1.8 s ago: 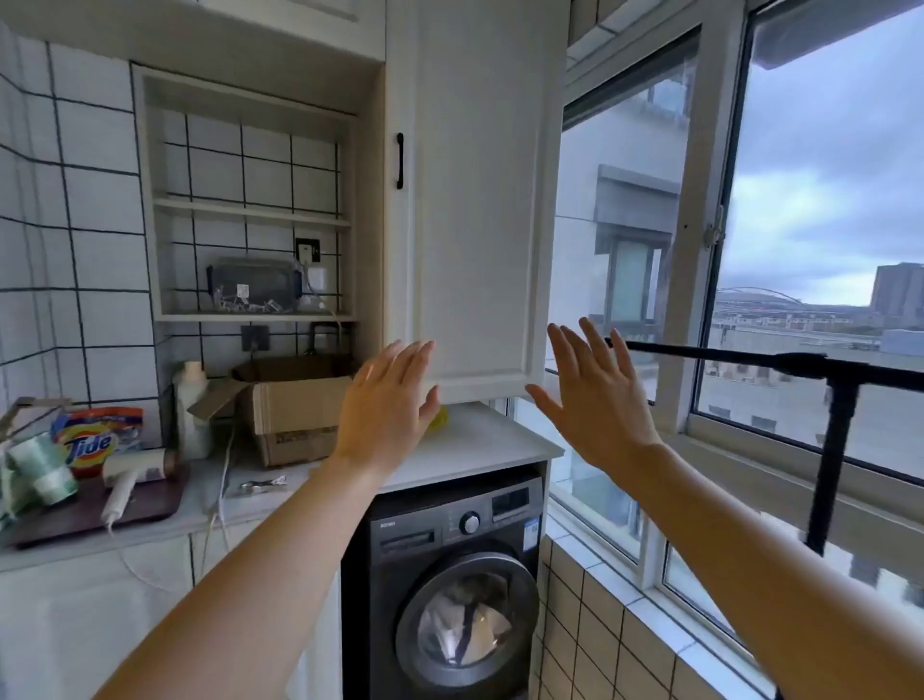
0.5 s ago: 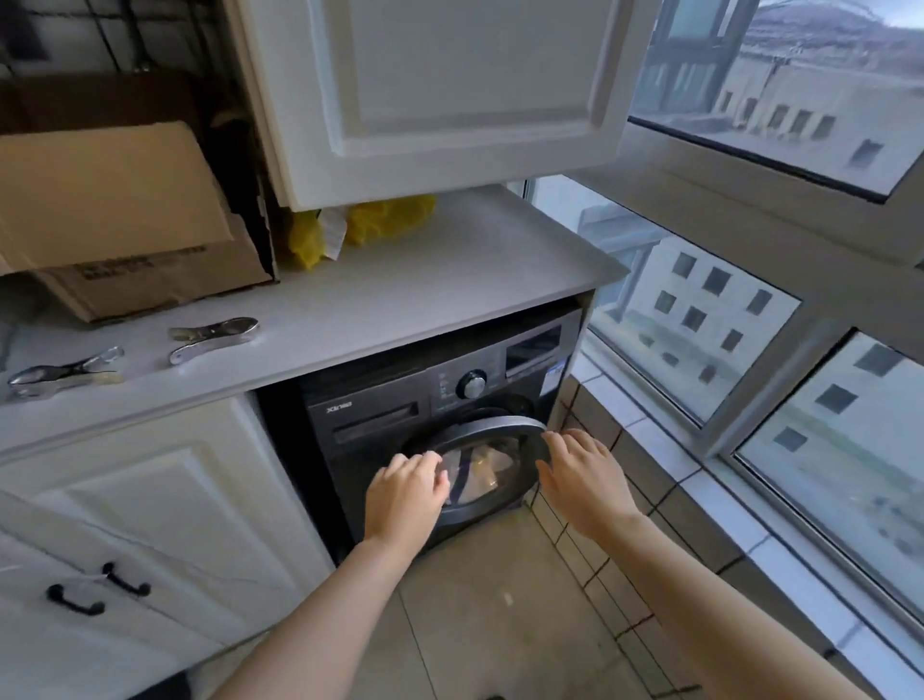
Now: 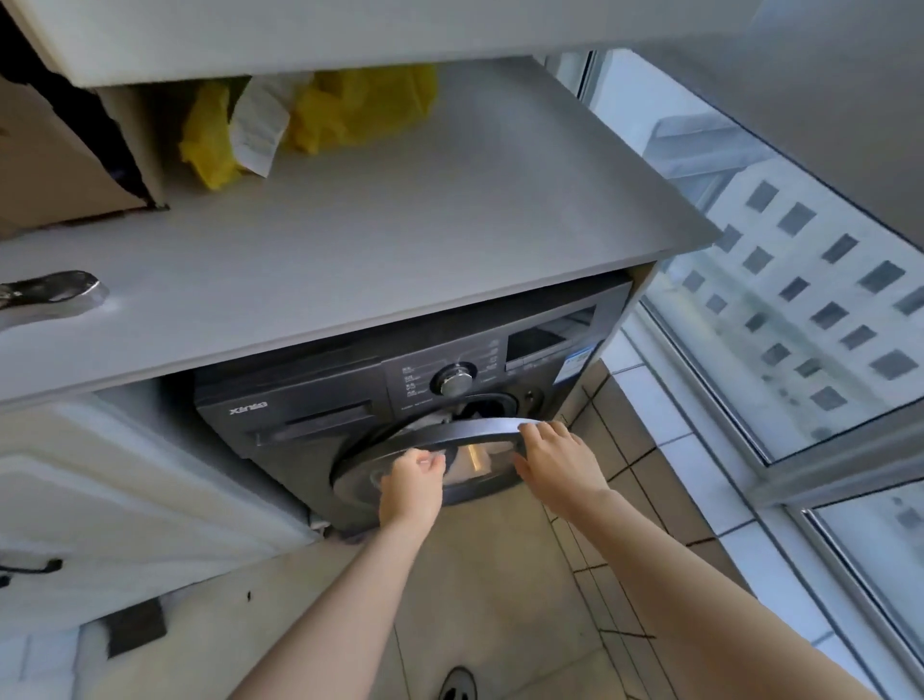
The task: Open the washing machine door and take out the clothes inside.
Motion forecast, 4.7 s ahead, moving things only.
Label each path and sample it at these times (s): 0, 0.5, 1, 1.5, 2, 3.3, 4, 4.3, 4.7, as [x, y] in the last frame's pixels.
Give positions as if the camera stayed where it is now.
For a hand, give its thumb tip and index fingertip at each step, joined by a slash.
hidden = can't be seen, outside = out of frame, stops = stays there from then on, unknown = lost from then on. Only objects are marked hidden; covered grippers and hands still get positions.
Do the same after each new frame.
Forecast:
round washing machine door: [445, 462] [431, 462] [431, 473] [445, 540] [399, 600] [310, 634] [276, 606] stops
pink cloth with navy trim: [471, 460] [471, 460] [471, 460] [471, 460] [471, 460] [471, 460] [471, 460] [442, 440] [437, 433]
left hand: [436, 455]/[435, 467] [449, 432]/[450, 446] [449, 448]/[453, 461] [429, 517]/[432, 524] [359, 579]/[361, 590] [281, 604]/[277, 562] [425, 498]/[421, 484] [429, 473]/[420, 463] [435, 455]/[407, 433]
right hand: [514, 449]/[520, 427] [506, 441]/[501, 405] [510, 453]/[504, 431] [489, 561]/[490, 537] [395, 676]/[425, 606] [354, 631]/[367, 605] [480, 484]/[482, 471] [465, 450]/[480, 424] [445, 439]/[475, 405]

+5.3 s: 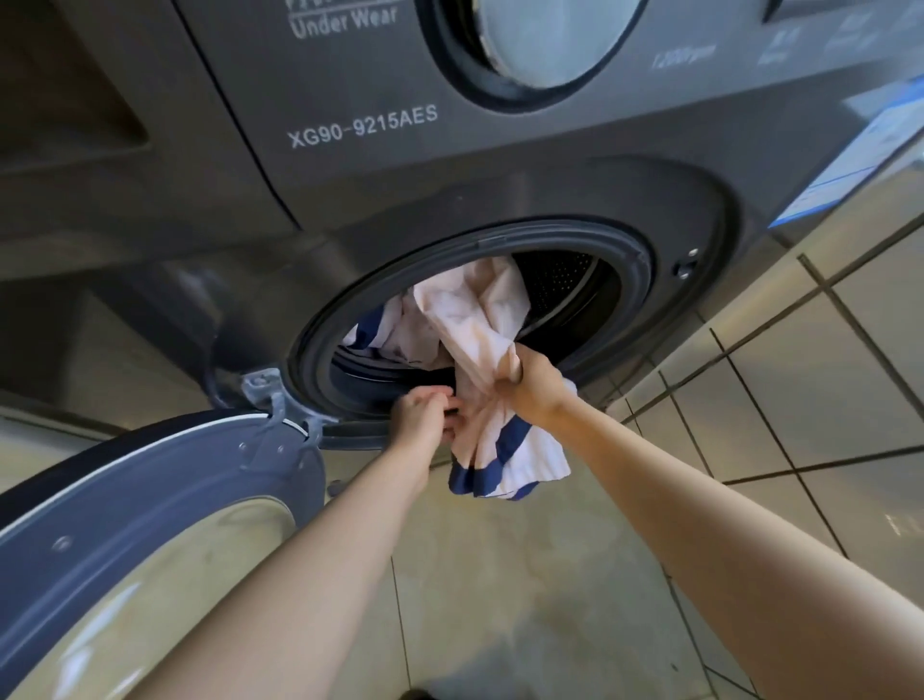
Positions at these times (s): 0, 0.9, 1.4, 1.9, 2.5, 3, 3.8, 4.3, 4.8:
pink cloth with navy trim: [479, 368] [514, 552] [445, 526] [433, 536] [477, 559] [504, 646] [468, 604] [428, 570] [335, 680]
left hand: [444, 402]/[456, 394] [468, 480]/[488, 493] [423, 533]/[435, 534] [370, 509]/[375, 534] [425, 541]/[408, 537] [477, 673]/[470, 623] [426, 600]/[444, 645] [523, 598]/[453, 552] outside
right hand: [505, 382]/[497, 363] outside [579, 458]/[580, 511] [534, 615]/[514, 603] outside [613, 443]/[491, 512] outside/[490, 542] outside/[422, 681] outside/[422, 441]

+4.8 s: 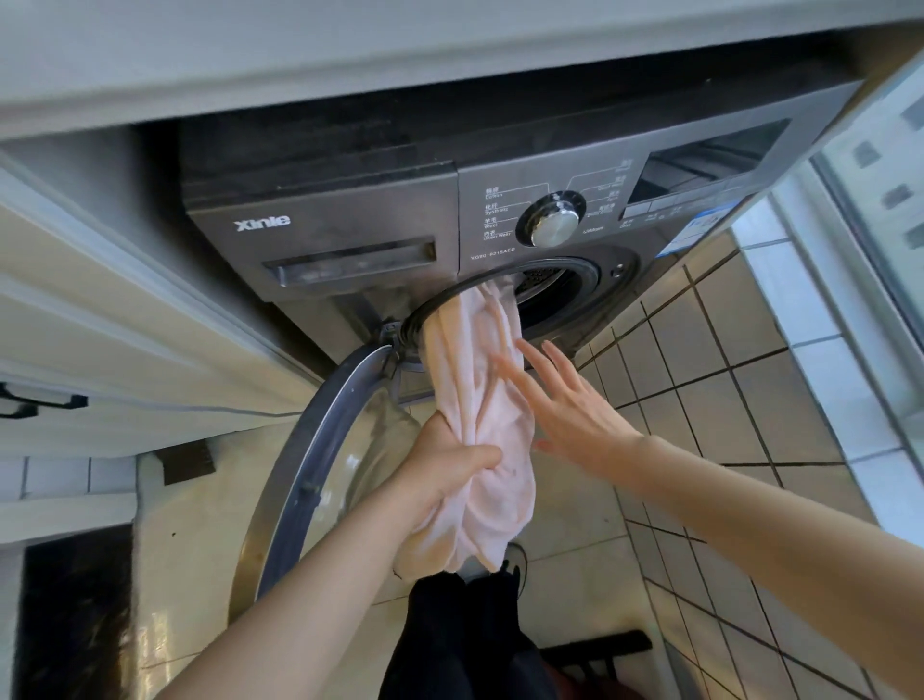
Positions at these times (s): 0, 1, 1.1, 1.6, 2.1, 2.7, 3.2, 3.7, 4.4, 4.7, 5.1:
pink cloth with navy trim: [476, 419] [441, 483] [436, 494] [462, 492] [457, 517] [456, 515] [406, 532] [391, 507] [420, 501] [419, 496] [422, 511]
left hand: [493, 454]/[488, 425] [392, 608]/[356, 480] [373, 610]/[302, 470] [422, 571]/[403, 535] [522, 538]/[414, 479] [438, 593]/[406, 558] [335, 665]/[286, 588] [293, 646]/[239, 597] [363, 607]/[350, 530] [381, 570]/[350, 536] [504, 515]/[325, 450]
right hand: [527, 446]/[505, 351] [494, 440]/[440, 403] [508, 442]/[440, 399] [509, 458]/[449, 431] [491, 528]/[441, 491] [506, 563]/[386, 463] [431, 494]/[402, 469] [478, 474]/[408, 419] [448, 456]/[404, 436] [449, 462]/[378, 428] [422, 515]/[344, 480]

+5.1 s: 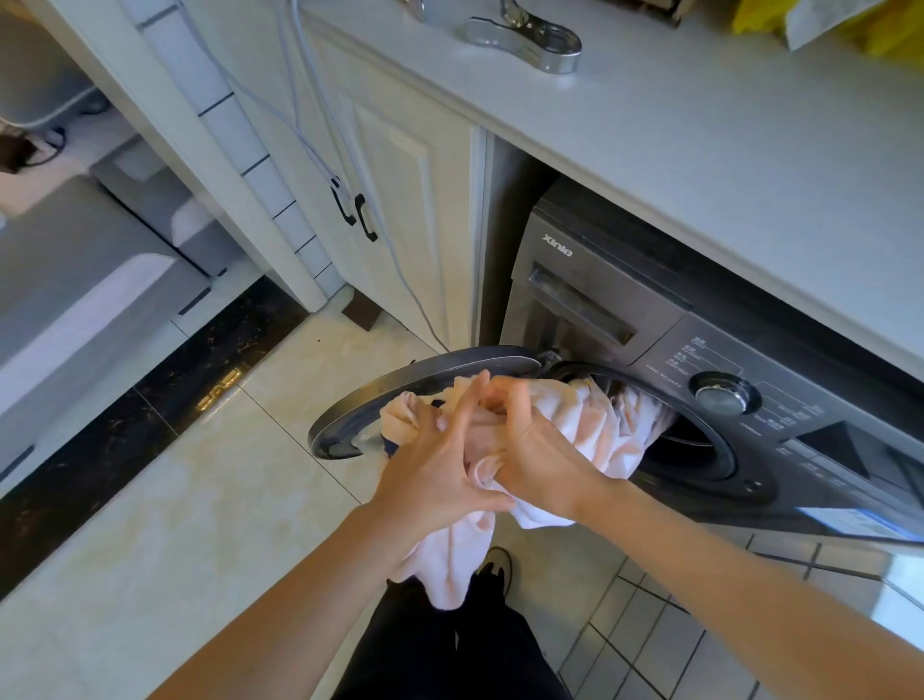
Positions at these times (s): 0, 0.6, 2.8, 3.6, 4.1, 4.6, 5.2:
pink cloth with navy trim: [488, 447] [486, 438] [467, 441] [477, 441] [451, 428] [415, 417] [409, 399]
left hand: [519, 500]/[478, 373] [436, 453]/[442, 406] [457, 448]/[423, 395] [461, 393]/[435, 400] [402, 370]/[401, 368] [342, 344]/[337, 372] [336, 343]/[264, 287]
right hand: [483, 451]/[477, 392] [491, 491]/[506, 375] [506, 450]/[493, 385] [473, 479]/[476, 397] [486, 461]/[494, 360] [503, 439]/[498, 403] [547, 431]/[553, 373]

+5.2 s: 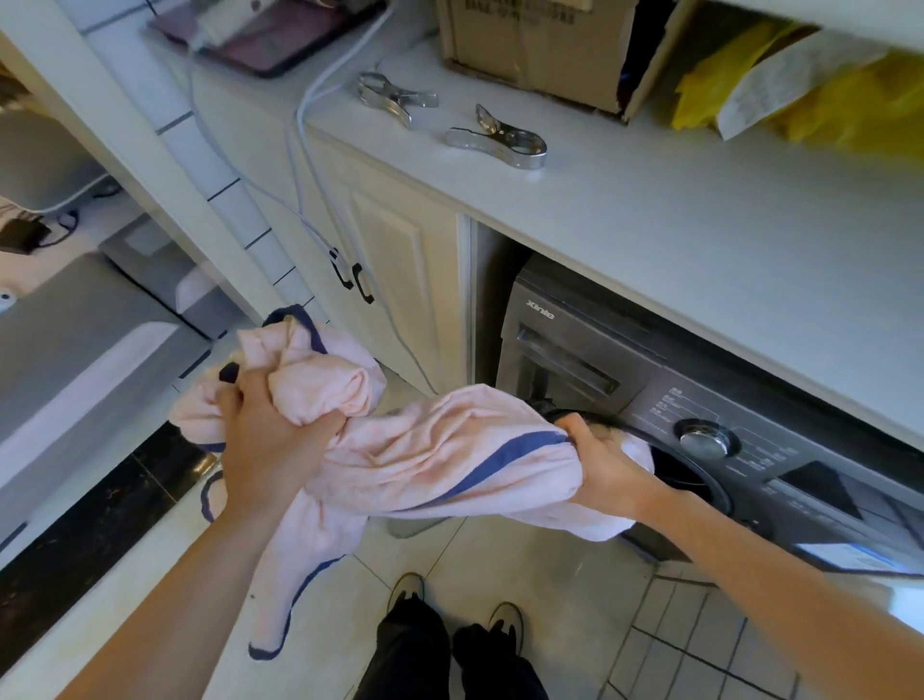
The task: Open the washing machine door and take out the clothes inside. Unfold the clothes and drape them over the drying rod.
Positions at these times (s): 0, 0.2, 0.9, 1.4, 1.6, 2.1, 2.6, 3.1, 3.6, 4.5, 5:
pink cloth with navy trim: [411, 462] [398, 464] [339, 436] [322, 443] [294, 425] [300, 498] hidden hidden hidden hidden hidden
left hand: [342, 414]/[276, 366] [351, 413]/[301, 349] [328, 401]/[321, 303] [319, 386]/[326, 278] [302, 366]/[314, 259] [268, 340]/[332, 148] unknown
right hand: [544, 484]/[545, 427] [539, 490]/[511, 415] [509, 467]/[443, 391] [529, 460]/[429, 368] [531, 443]/[413, 352] unknown

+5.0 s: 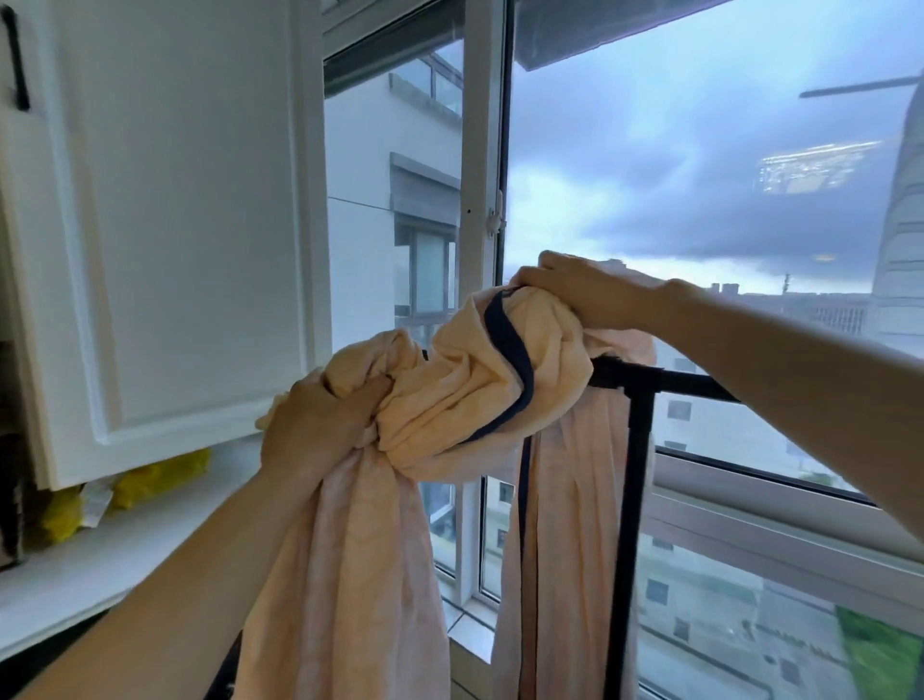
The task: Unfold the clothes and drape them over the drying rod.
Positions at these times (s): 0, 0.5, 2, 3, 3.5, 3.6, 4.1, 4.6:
pink cloth with navy trim: [462, 404] [508, 474] [482, 504] [491, 484] [449, 504] [454, 509] [490, 531] [503, 528]
left hand: [389, 372]/[359, 373] [451, 460]/[415, 466] [481, 432]/[480, 431] [490, 385]/[481, 349] [441, 475]/[462, 481] [451, 446]/[460, 449] [508, 444]/[519, 422] [531, 471]/[539, 453]
right hand: [541, 306]/[514, 297] [573, 377]/[508, 358] [525, 450]/[571, 403] [526, 363]/[578, 339] [477, 419]/[535, 371] [484, 431]/[544, 388] [517, 465]/[553, 404] [509, 461]/[543, 404]

